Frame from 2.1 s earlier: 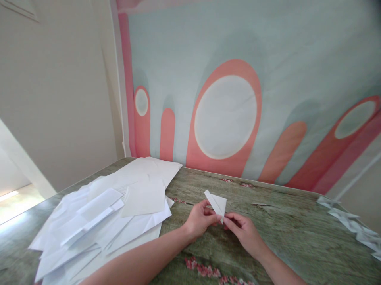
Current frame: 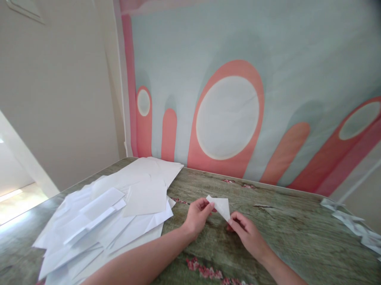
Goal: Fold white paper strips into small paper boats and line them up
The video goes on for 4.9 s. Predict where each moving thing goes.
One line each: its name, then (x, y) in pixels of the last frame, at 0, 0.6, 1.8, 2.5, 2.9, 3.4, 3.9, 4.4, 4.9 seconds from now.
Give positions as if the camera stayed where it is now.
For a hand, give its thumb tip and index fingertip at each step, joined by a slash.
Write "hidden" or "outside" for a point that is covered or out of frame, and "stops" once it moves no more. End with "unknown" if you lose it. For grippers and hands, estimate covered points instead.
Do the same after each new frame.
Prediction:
small folded white paper: (222, 207) (224, 204) (225, 208) (227, 212) (228, 213) (229, 213) (225, 203) (230, 209) (230, 213)
left hand: (216, 203)/(214, 208) (215, 204)/(214, 201) (212, 205)/(215, 206) (217, 211)/(215, 214) (217, 208)/(217, 215) (218, 210)/(216, 214) (213, 204)/(216, 207) (217, 215)/(225, 214) (226, 234)/(229, 219)
right hand: (229, 220)/(231, 226) (233, 213)/(230, 215) (234, 214)/(231, 208) (237, 210)/(239, 219) (239, 209)/(236, 214) (239, 209)/(239, 217) (236, 209)/(234, 208) (234, 212)/(233, 202) (230, 217)/(231, 205)

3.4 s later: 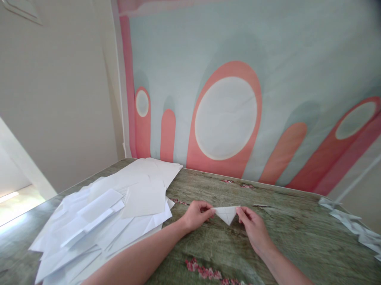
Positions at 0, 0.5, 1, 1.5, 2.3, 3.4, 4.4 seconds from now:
small folded white paper: (227, 214) (224, 204) (229, 209) (229, 214) (224, 220) (223, 225) (218, 229)
left hand: (217, 210)/(215, 214) (211, 205)/(214, 208) (216, 216)/(224, 214) (225, 234)/(228, 220) (225, 235)/(228, 211) (223, 228)/(227, 211) (217, 224)/(224, 214)
right hand: (238, 209)/(238, 217) (235, 210)/(233, 208) (232, 213)/(231, 203) (229, 217)/(230, 205) (224, 226)/(221, 209) (226, 222)/(219, 213) (224, 227)/(216, 215)

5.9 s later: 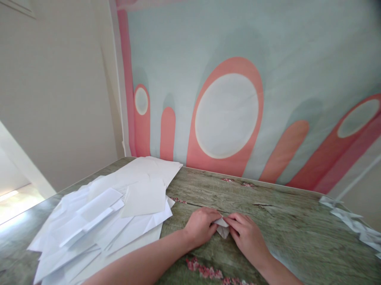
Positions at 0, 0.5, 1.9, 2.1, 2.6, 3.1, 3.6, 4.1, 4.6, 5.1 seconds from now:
left hand: (217, 226)/(227, 222) (220, 232)/(226, 220) (224, 228)/(226, 218) (224, 229)/(226, 217) (225, 233)/(226, 218) (224, 232)/(226, 219) (225, 233)/(223, 215) (226, 235)/(222, 215) (227, 238)/(222, 214) (222, 244)/(216, 217)
right hand: (232, 226)/(221, 221) (233, 230)/(222, 223) (233, 225)/(224, 223) (237, 220)/(227, 214) (231, 219)/(227, 213) (230, 223)/(224, 221) (230, 223)/(219, 217) stops

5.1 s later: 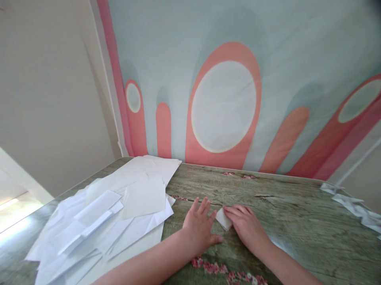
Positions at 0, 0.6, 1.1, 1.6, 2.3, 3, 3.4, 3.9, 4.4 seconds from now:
left hand: (225, 239)/(217, 212) (236, 247)/(230, 226) (238, 255)/(231, 226) (238, 256)/(230, 226) (238, 254)/(230, 224) (239, 257)/(228, 229) (219, 230)/(221, 228) (219, 220)/(221, 221) (217, 216)/(223, 214)
right hand: (231, 217)/(222, 213) (235, 218)/(222, 211) (231, 219)/(225, 208) (237, 214)/(235, 202) (233, 217)/(234, 204) (235, 216)/(234, 204) (234, 217)/(230, 207) (232, 227)/(227, 222) (235, 220)/(230, 222)

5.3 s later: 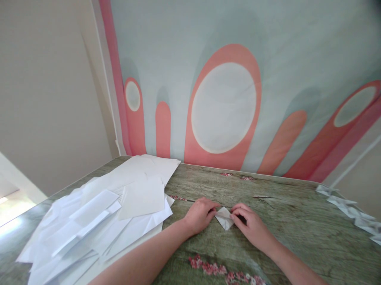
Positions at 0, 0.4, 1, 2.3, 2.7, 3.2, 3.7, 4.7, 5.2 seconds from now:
left hand: (216, 212)/(221, 209) (220, 213)/(219, 215) (222, 219)/(221, 212) (217, 211)/(215, 214) (218, 212)/(217, 210) (221, 224)/(223, 218) (221, 227)/(222, 217) (220, 228)/(223, 217) (219, 230)/(222, 216)

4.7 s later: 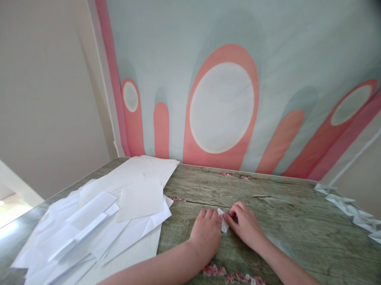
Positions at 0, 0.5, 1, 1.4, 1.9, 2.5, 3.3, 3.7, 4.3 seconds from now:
left hand: (219, 229)/(223, 217) (219, 231)/(222, 216) (219, 230)/(222, 217) (219, 229)/(222, 216) (214, 237)/(216, 218) (212, 224)/(211, 219) (212, 223)/(211, 223) (212, 217)/(221, 210) (208, 230)/(216, 222)
right hand: (226, 214)/(231, 219) (230, 215)/(233, 217) (234, 218)/(227, 217) (234, 224)/(222, 222) (232, 224)/(222, 221) (232, 225)/(223, 222) (234, 226)/(224, 221) (232, 227)/(223, 221) (234, 229)/(224, 221)

